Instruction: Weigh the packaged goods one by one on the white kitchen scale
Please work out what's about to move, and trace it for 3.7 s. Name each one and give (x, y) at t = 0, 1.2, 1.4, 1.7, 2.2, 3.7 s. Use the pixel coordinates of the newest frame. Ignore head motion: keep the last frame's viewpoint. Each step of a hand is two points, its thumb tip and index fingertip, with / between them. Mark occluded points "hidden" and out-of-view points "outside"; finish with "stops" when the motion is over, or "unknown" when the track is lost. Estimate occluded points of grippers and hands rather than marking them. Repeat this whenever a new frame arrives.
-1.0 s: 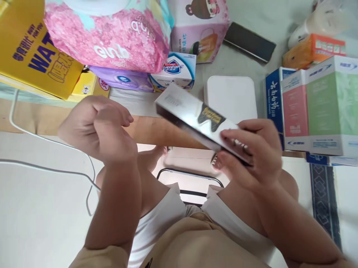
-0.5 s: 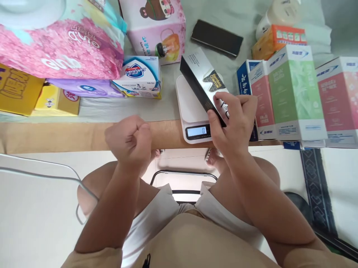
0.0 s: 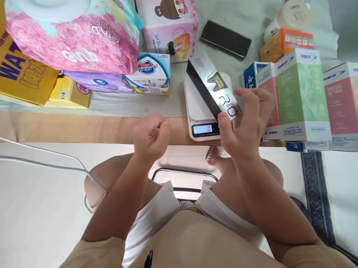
left hand: (165, 124)/(162, 140) (176, 134)/(176, 144) (186, 137)/(178, 150) (186, 123)/(190, 134) (189, 128)/(198, 135) (197, 132)/(202, 138)
right hand: (219, 115)/(229, 92) (241, 116)/(245, 98) (242, 116)/(246, 98) (229, 114)/(242, 93) (217, 115)/(223, 97) unknown

